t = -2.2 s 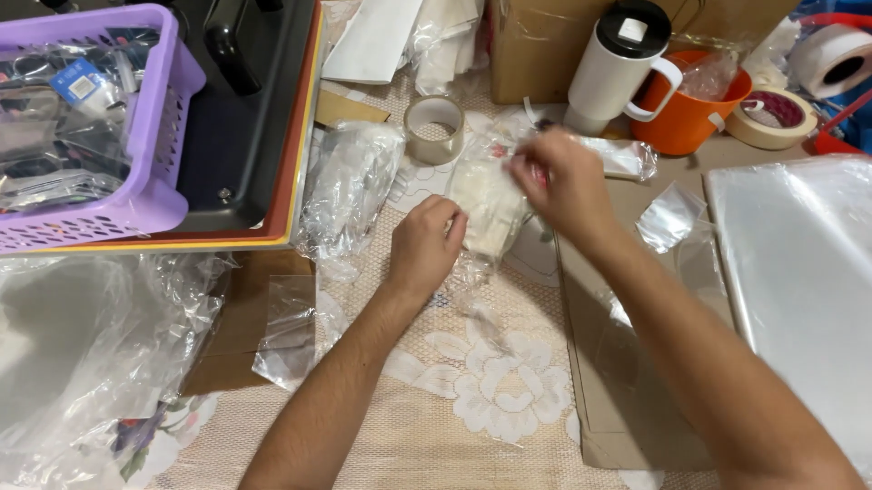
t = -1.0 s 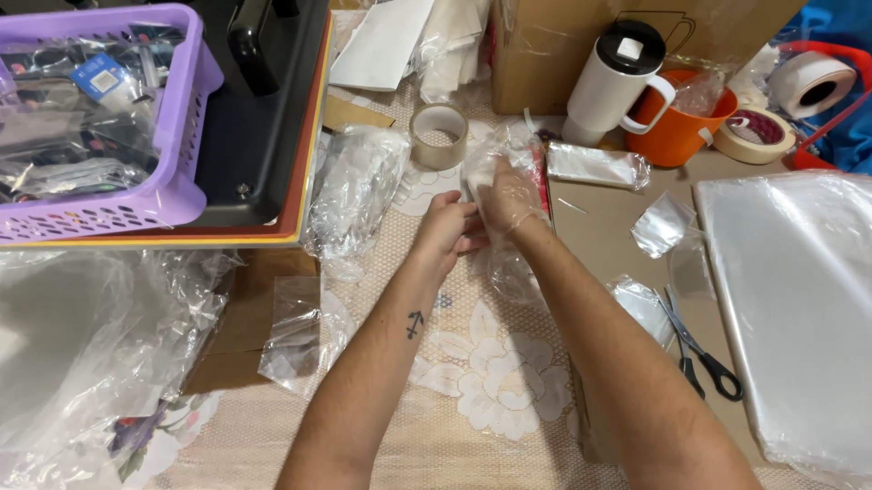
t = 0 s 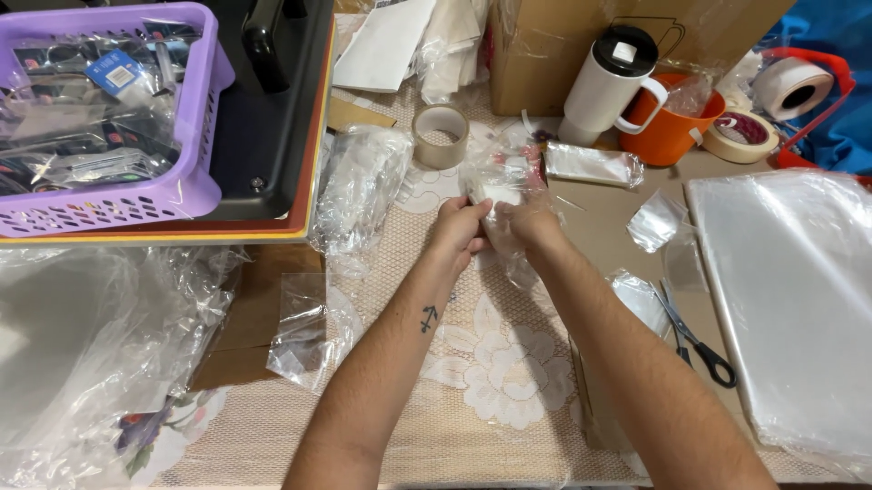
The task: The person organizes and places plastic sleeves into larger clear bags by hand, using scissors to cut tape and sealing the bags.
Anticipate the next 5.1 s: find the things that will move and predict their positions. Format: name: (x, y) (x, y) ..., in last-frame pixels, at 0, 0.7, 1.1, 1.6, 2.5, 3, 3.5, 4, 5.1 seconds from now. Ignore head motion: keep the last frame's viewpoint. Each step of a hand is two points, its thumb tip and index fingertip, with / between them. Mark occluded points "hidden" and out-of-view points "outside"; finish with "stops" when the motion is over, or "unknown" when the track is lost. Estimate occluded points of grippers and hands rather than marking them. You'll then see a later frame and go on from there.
crinkled clear plastic bag: (507, 207) (517, 216) (517, 217) (517, 242) (505, 235) (439, 156) (411, 98) (417, 110) (417, 110)
thick stack of long clear sleeves: (499, 207) (508, 213) (509, 214) (497, 245) (498, 251) (530, 277) (540, 288) (510, 274) (497, 272)
left hand: (496, 197)/(475, 197) (502, 207)/(485, 192) (459, 135)/(484, 175) (470, 154)/(489, 160) (463, 147)/(475, 148) (370, 97)/(387, 95) (399, 34)/outside (471, 259)/(466, 238) (475, 279)/(470, 240)
right hand: (497, 208)/(518, 199) (514, 193)/(517, 201) (524, 201)/(525, 191) (519, 230)/(504, 227) (511, 226)/(496, 218) (546, 262)/(543, 243) (558, 282)/(533, 249) (507, 287)/(499, 243) (517, 291)/(514, 254)

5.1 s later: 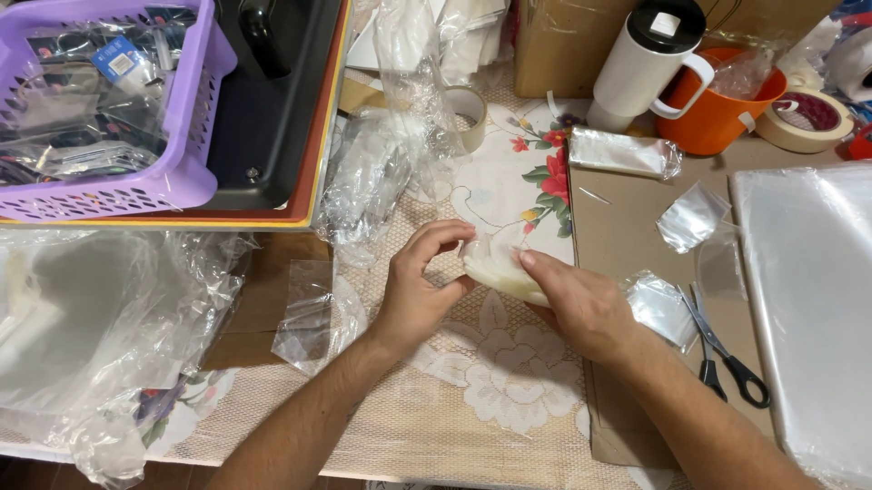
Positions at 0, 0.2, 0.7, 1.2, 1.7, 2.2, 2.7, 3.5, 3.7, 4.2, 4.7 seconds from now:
thick stack of long clear sleeves: (504, 269) (505, 276) (472, 237) (494, 256) (499, 265) (507, 277) (517, 294) (522, 301) (536, 311) (606, 307) (577, 287)
shiny stack of clear sleeves: hidden hidden hidden hidden hidden hidden hidden hidden (506, 258) (529, 237) (543, 215)
left hand: (479, 276)/(474, 235) (486, 286)/(468, 221) (497, 205)/(470, 215) (505, 222)/(456, 211) (519, 239)/(473, 215) (544, 285)/(488, 218) (553, 310)/(518, 231) (545, 291)/(530, 247) (533, 273)/(518, 246) (533, 276)/(519, 196) (542, 223)/(531, 184)
right hand: (523, 291)/(519, 252) (527, 298)/(533, 255) (493, 261)/(495, 202) (506, 311)/(523, 216) (517, 346)/(519, 261) (544, 279)/(540, 253) (536, 304)/(540, 273) (534, 315)/(531, 292) (545, 313)/(539, 295) (632, 295)/(623, 272) (587, 281)/(595, 260)

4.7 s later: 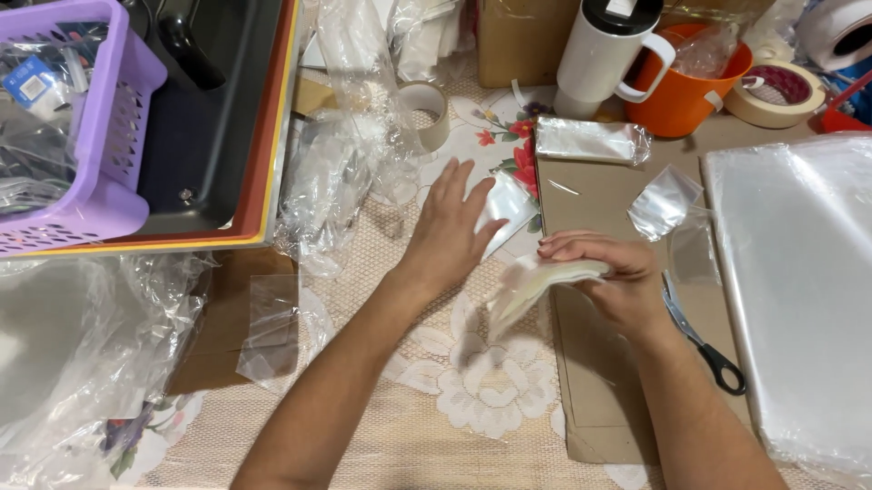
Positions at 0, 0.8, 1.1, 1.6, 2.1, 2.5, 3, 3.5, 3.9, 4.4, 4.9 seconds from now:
thick stack of long clear sleeves: (538, 286) (467, 273) (461, 278) (465, 281) (467, 283) (464, 282) (461, 280) (459, 278) (455, 276) (463, 278) (454, 288)
shiny stack of clear sleeves: (504, 211) (480, 217) stops
small clear plastic sleeve: hidden hidden hidden hidden hidden hidden (519, 279) (566, 241) stops
thin bunch of clear sleeves: hidden hidden hidden hidden hidden hidden hidden hidden hidden (491, 263) (525, 253)
left hand: (502, 220)/(490, 179) (484, 255)/(421, 242) (471, 260)/(426, 238) (472, 270)/(436, 240) (476, 273)/(449, 240) (471, 269)/(446, 240) (466, 266)/(444, 237) (465, 272)/(437, 233) (473, 274)/(422, 219) (488, 294)/(437, 227) (456, 289)/(458, 250)
right hand: (547, 279)/(555, 257) (479, 303)/(489, 264) (493, 305)/(481, 268) (495, 311)/(486, 280) (515, 306)/(496, 283) (512, 302)/(496, 267) (533, 265)/(515, 256) (577, 239)/(571, 222) (495, 307)/(499, 275) (498, 293)/(501, 272) (545, 257)/(537, 245)

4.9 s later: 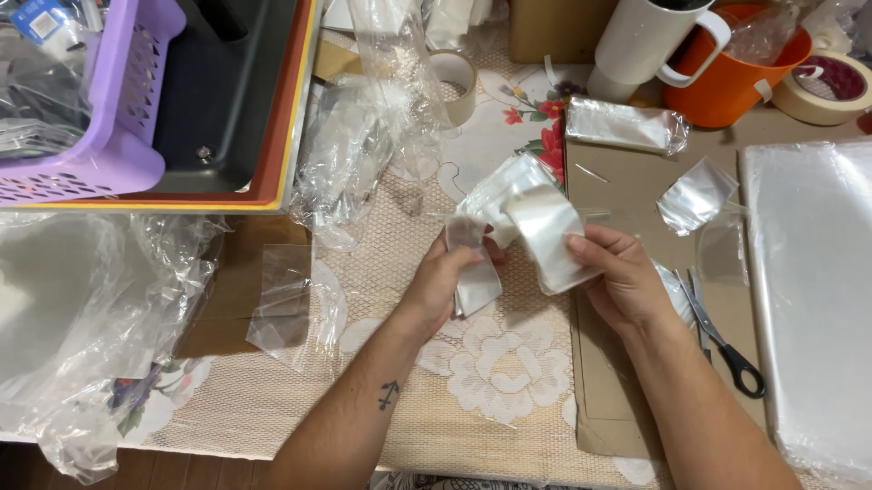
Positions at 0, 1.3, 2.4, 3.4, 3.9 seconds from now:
thick stack of long clear sleeves: (474, 269) (445, 254) (464, 259) (500, 297) (483, 272)
thin bunch of clear sleeves: (549, 238) (605, 259) stops
left hand: (477, 270)/(480, 231) (428, 222)/(445, 211) (479, 246)/(501, 233) (536, 287)/(537, 313) (494, 255)/(489, 208)
right hand: (570, 243)/(562, 231) (545, 279)/(529, 285) (488, 298)/(492, 257) (523, 268)/(526, 261) (551, 252)/(533, 284)

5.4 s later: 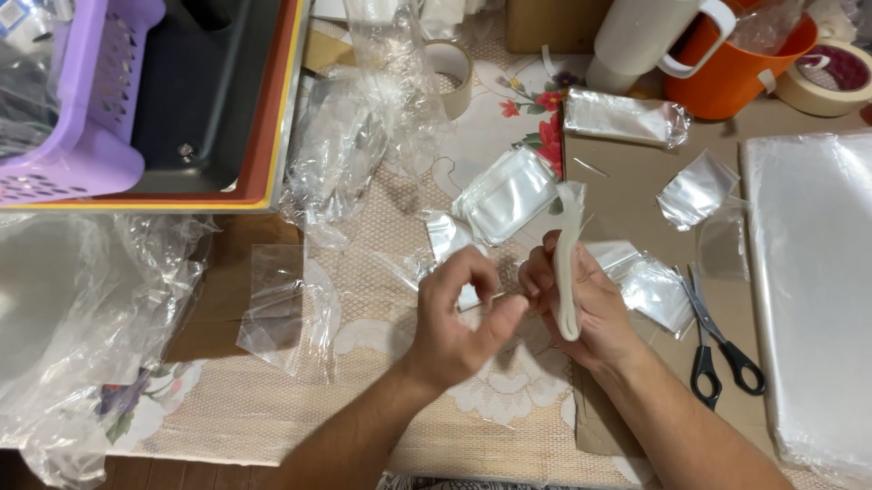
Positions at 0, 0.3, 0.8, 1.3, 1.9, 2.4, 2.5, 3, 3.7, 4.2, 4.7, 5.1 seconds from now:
thick stack of long clear sleeves: (568, 261) (577, 255) (576, 256) (575, 256) (569, 255) (549, 249) (547, 248) (522, 265) (499, 286) (486, 276) (458, 254) (462, 266)
left hand: (525, 308)/(502, 302) (563, 336)/(537, 346) (556, 327)/(542, 332) (556, 330)/(535, 336) (532, 316)/(523, 317) (521, 304)/(506, 272) (523, 303)/(510, 259) (513, 299)/(510, 253) (475, 251)/(490, 231) (503, 264)/(535, 260) (472, 236)/(503, 245) (499, 247)/(506, 235)
right hand: (575, 251)/(546, 253) (567, 254)/(562, 259) (566, 265)/(560, 251) (562, 264)/(559, 252) (575, 256)/(554, 252) (570, 256)/(549, 263) (565, 257)/(546, 264) (537, 270)/(519, 273) (619, 273)/(532, 236) (483, 297)/(525, 301) (512, 293)/(515, 288) (477, 236)/(489, 233)

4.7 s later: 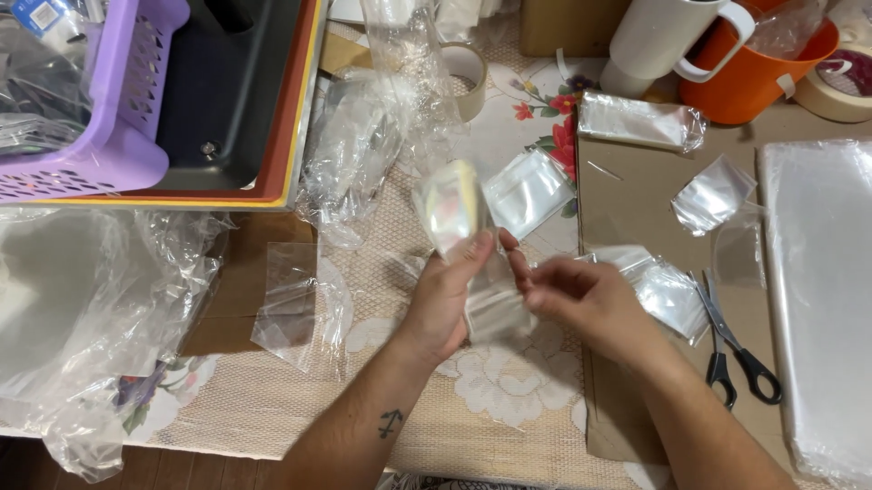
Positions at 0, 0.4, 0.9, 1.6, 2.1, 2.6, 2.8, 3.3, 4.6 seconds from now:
thick stack of long clear sleeves: (473, 252) (477, 263) (460, 267) (430, 298) (418, 299) (377, 260) (378, 252) (401, 261) (411, 253)
short clear plastic sleeves: hidden hidden hidden (492, 278) (492, 278) (472, 280) (479, 278) (504, 248) (500, 260)
left hand: (487, 233)/(517, 243) (515, 245)/(521, 233) (449, 217)/(478, 224) (417, 249)/(449, 253) (409, 236)/(431, 245) (391, 216)/(402, 221) (396, 225)/(408, 228) (439, 260)/(440, 250) (458, 275)/(456, 260)
right hand: (526, 291)/(529, 286) (493, 234)/(504, 231) (547, 332)/(538, 323) (446, 328)/(448, 338) (444, 360)/(444, 370) (488, 311)/(480, 283) (500, 298)/(491, 281) (525, 254)/(521, 249) (525, 268)/(524, 268)

